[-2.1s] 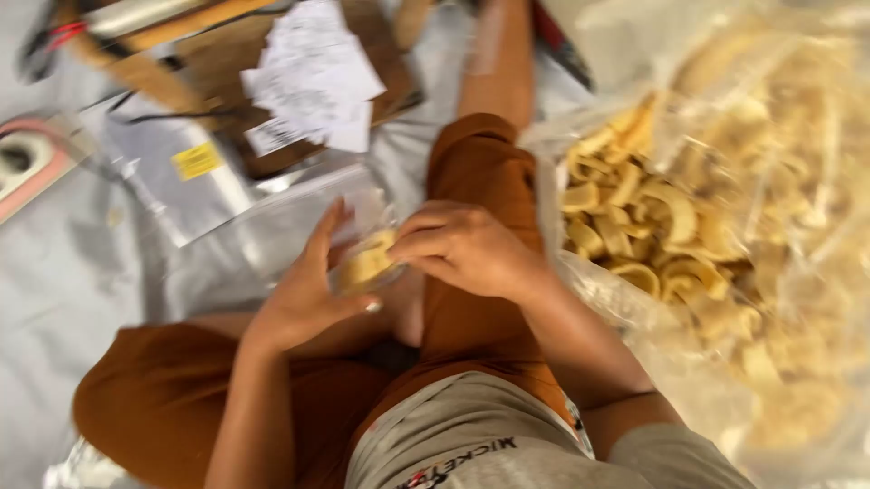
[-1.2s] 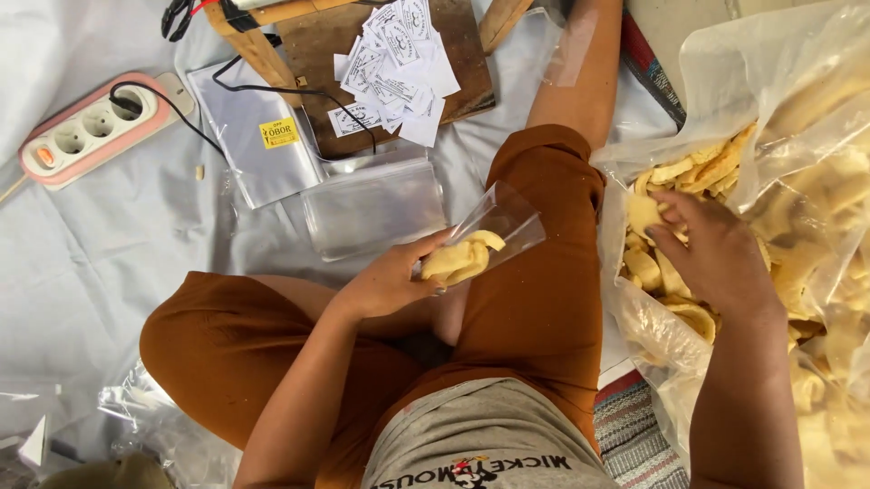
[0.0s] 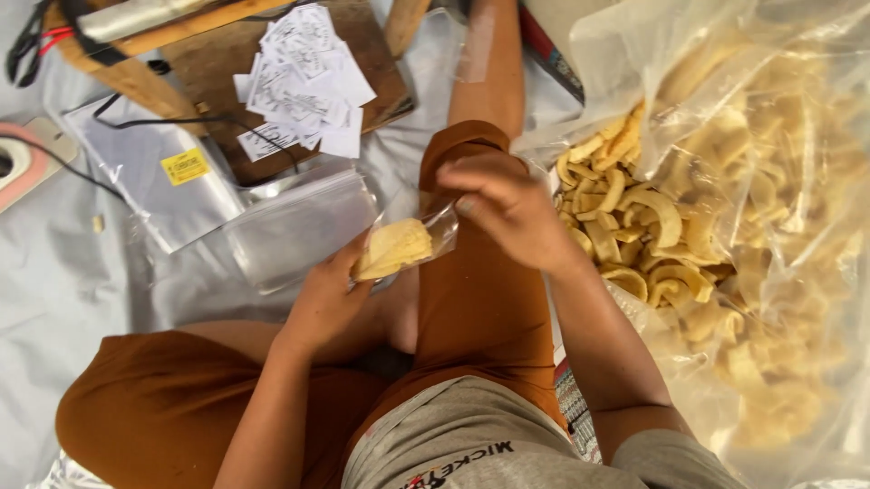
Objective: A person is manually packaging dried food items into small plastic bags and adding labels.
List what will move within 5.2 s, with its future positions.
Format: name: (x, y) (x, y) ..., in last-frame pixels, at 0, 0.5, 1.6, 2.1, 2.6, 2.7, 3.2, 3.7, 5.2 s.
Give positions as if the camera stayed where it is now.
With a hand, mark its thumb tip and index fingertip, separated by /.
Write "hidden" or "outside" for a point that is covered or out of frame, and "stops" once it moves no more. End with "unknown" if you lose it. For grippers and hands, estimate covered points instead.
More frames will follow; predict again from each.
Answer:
small clear plastic bag: (405, 246) (366, 220) (374, 262) (341, 296) (329, 253) (333, 246) (333, 191) (313, 102) (264, 11)
white printed paper label: hidden hidden (362, 282) (342, 322) hidden hidden hidden (315, 112) (267, 35)
broad yellow cracker: (404, 242) (362, 220) (384, 241) hidden hidden hidden hidden hidden hidden
left hand: (370, 280)/(368, 235) (371, 263)/(349, 221) (370, 287)/(371, 231) (347, 324)/(334, 230) (305, 280)/(306, 280) (298, 259)/(310, 259) (323, 215)/(330, 206) (268, 88)/(263, 89) (230, 39)/(224, 37)
right hand: (459, 198)/(439, 181) (552, 206)/(561, 178) (407, 262)/(400, 266) (407, 254)/(396, 257) (435, 225)/(434, 228) (430, 213)/(428, 219) (394, 187)/(386, 176) (377, 58)/(383, 65) outside

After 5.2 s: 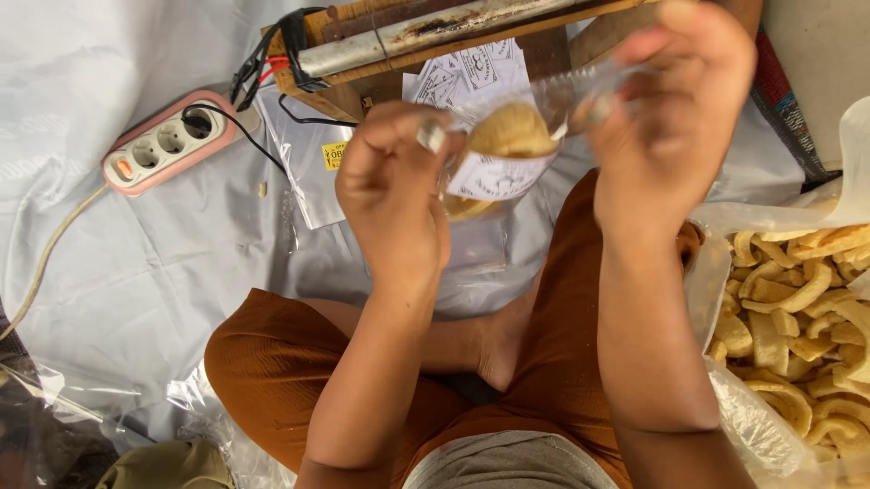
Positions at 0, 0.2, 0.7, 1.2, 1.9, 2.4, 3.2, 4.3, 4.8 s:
small clear plastic bag: (503, 152) (473, 203) (512, 224) (270, 224) (122, 262) stops
small clear plastic bag: hidden hidden hidden hidden (440, 243) (494, 334) (580, 424) (525, 377) (539, 373)
white printed paper label: (495, 175) (499, 193) (507, 236) (226, 239) (127, 255) stops
left hand: (438, 128)/(433, 129) (483, 232)/(473, 236) (417, 295)/(415, 283) (213, 291)/(225, 273) (456, 236)/(453, 237) (483, 291)/(506, 281) (575, 383)/(575, 361) (513, 321)/(519, 312) (544, 359)/(541, 367)
right hand: (588, 87)/(677, 16) (522, 237)/(510, 205) (493, 379)/(551, 244) (552, 315)/(572, 228) (584, 312)/(591, 247) (525, 301)/(540, 250) (601, 377)/(601, 376) outside (583, 391)/(602, 402)

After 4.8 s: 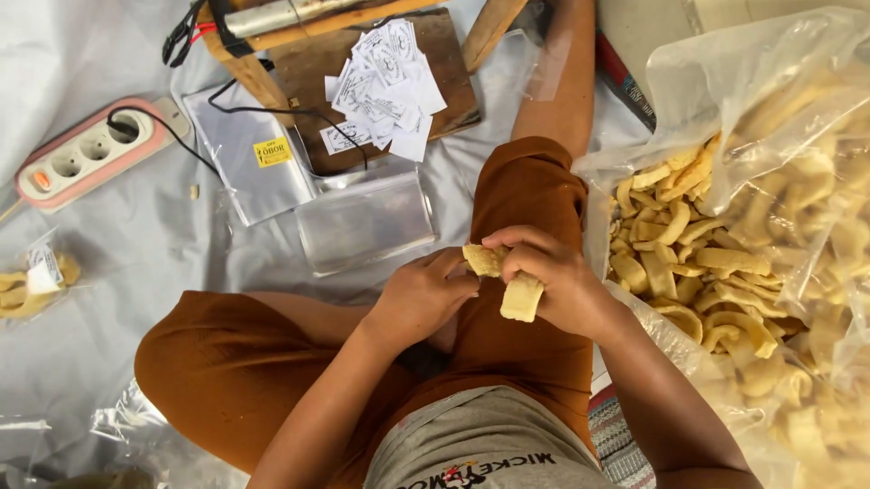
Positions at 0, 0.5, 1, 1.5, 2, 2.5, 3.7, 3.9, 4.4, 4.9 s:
small clear plastic bag: (469, 296) (504, 266) (519, 260) (511, 251) (492, 249) (450, 314) (496, 284) (495, 284) (501, 288) (484, 280)
bunch of curved yellow crackers: (506, 277) (562, 265) (561, 236) (539, 224) (511, 217) (448, 317) (486, 296) (482, 294) (489, 300) (474, 298)
long curved yellow cracker: hidden hidden hidden hidden hidden hidden hidden hidden (549, 232) (486, 250)
left hand: (471, 283)/(470, 291) (521, 280)/(510, 286) (533, 274)/(536, 269) (519, 257)/(514, 264) (511, 250)/(512, 257) (500, 258)/(507, 259) (470, 323)/(483, 297) (465, 323)/(478, 289) (476, 331)/(489, 291) (473, 299)/(476, 276)
right hand: (500, 287)/(510, 281) (548, 273)/(569, 256) (604, 222)/(577, 213) (548, 216)/(549, 218) (508, 218)/(534, 202) (483, 294)/(505, 284) (660, 232)/(657, 213) (748, 201)/(717, 191) (597, 231)/(602, 238) (530, 255)/(531, 255)

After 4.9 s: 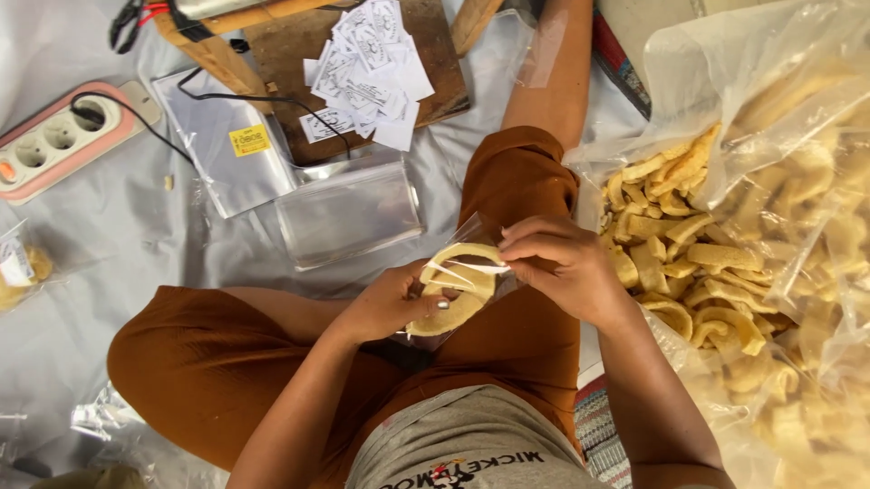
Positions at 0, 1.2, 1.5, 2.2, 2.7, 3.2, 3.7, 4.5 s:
small clear plastic bag: (459, 283) (454, 285) (468, 298) (361, 258) (362, 232) (383, 251) (381, 287) (429, 289)
white printed paper label: hidden hidden hidden hidden (363, 67) (393, 206) (395, 286) (434, 310)
bunch of curved yellow crackers: (449, 302) (445, 318) (448, 321) hidden hidden hidden hidden hidden
long curved yellow cracker: (462, 251) (453, 270) (466, 291) hidden hidden hidden hidden hidden
curved yellow cracker: hidden hidden (527, 263) (348, 241) (343, 206) hidden hidden hidden
left hand: (449, 301)/(454, 276) (450, 301)/(455, 257) (460, 328)/(475, 279) (360, 275)/(347, 231) (360, 237)/(342, 193) (375, 269)/(344, 196) (384, 307)/(353, 238) (325, 302)/(324, 316)
right hand: (506, 259)/(506, 259) (615, 231)/(625, 223) (564, 265)/(551, 255) (388, 64)/(377, 55) (364, 62)/(365, 70) (394, 184)/(396, 196) (371, 277)/(379, 280) (479, 259)/(479, 254)

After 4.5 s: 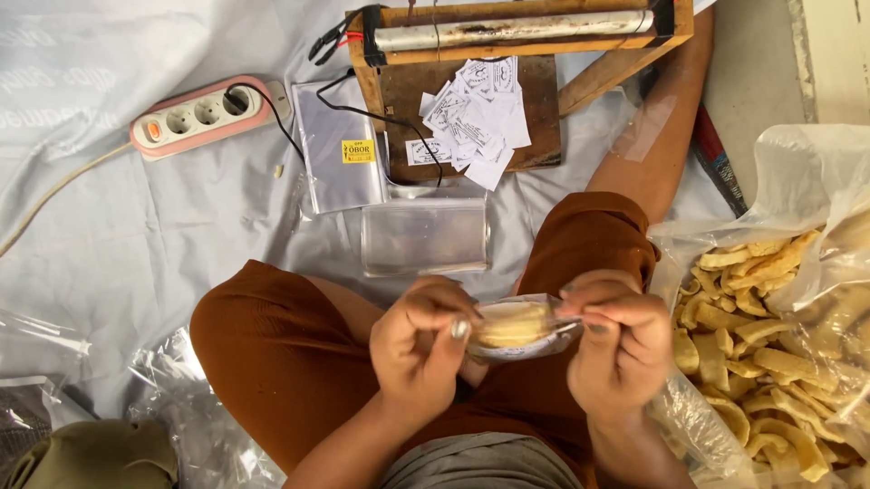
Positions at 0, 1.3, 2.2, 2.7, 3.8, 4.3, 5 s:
small clear plastic bag: (518, 327) (512, 145) (511, 123) (483, 181) (27, 259) hidden hidden
small clear plastic bag: hidden hidden hidden hidden hidden (490, 272) (582, 372)
white printed paper label: (519, 349) (514, 142) (515, 114) hidden (24, 260) hidden hidden
left hand: (459, 319)/(453, 332) (465, 86)/(461, 85) (461, 54)/(454, 54) (495, 140)/(491, 146) (450, 239)/(444, 229) (485, 257)/(491, 261) (587, 332)/(568, 335)
right hand: (594, 314)/(594, 310) (573, 72)/(571, 77) (579, 41)/(582, 55) (500, 141)/(505, 129) (591, 255)/(595, 238) (534, 280)/(555, 230) (605, 335)/(608, 332)

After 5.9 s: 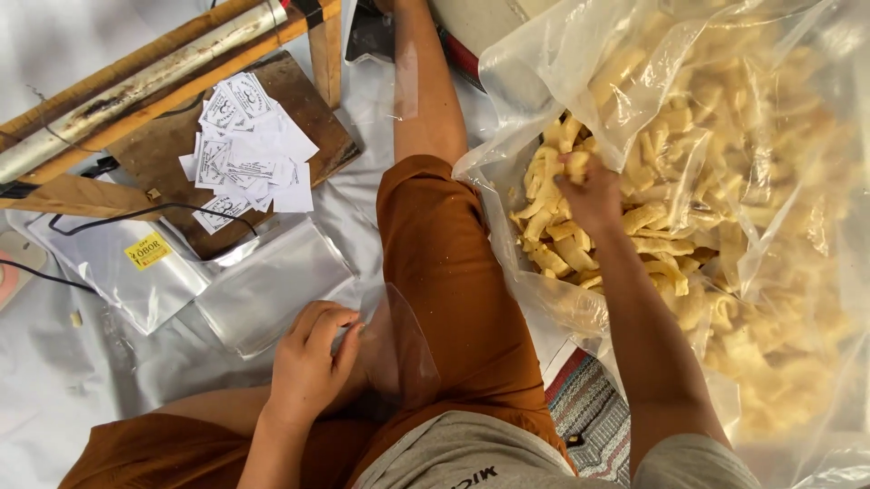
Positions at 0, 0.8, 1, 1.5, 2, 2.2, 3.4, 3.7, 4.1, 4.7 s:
small clear plastic bag: (397, 340) (388, 351) (389, 348) (394, 351) (429, 351) (420, 361) (382, 307) (389, 317) (411, 303) (396, 302)
bunch of yellow crackers: (576, 166) (517, 192) (564, 181) (557, 190) (437, 273) (429, 278) (397, 303) (388, 309) (407, 310) (390, 311)
left hand: (353, 324)/(352, 318) (366, 334)/(366, 331) (368, 330)/(368, 327) (379, 331)/(380, 335) (417, 334)/(416, 335) (413, 338)/(414, 338) (400, 326)/(400, 326) (399, 315)/(400, 292) (392, 345)/(394, 298) (378, 354)/(371, 290)
right hand: (558, 177)/(562, 161) (515, 212)/(518, 173) (559, 203)/(551, 163) (549, 205)/(559, 179) (428, 290)/(442, 207) (425, 298)/(426, 216) (396, 300)/(379, 296) (399, 326)/(383, 295) (444, 322)/(417, 261) (551, 174)/(560, 151)

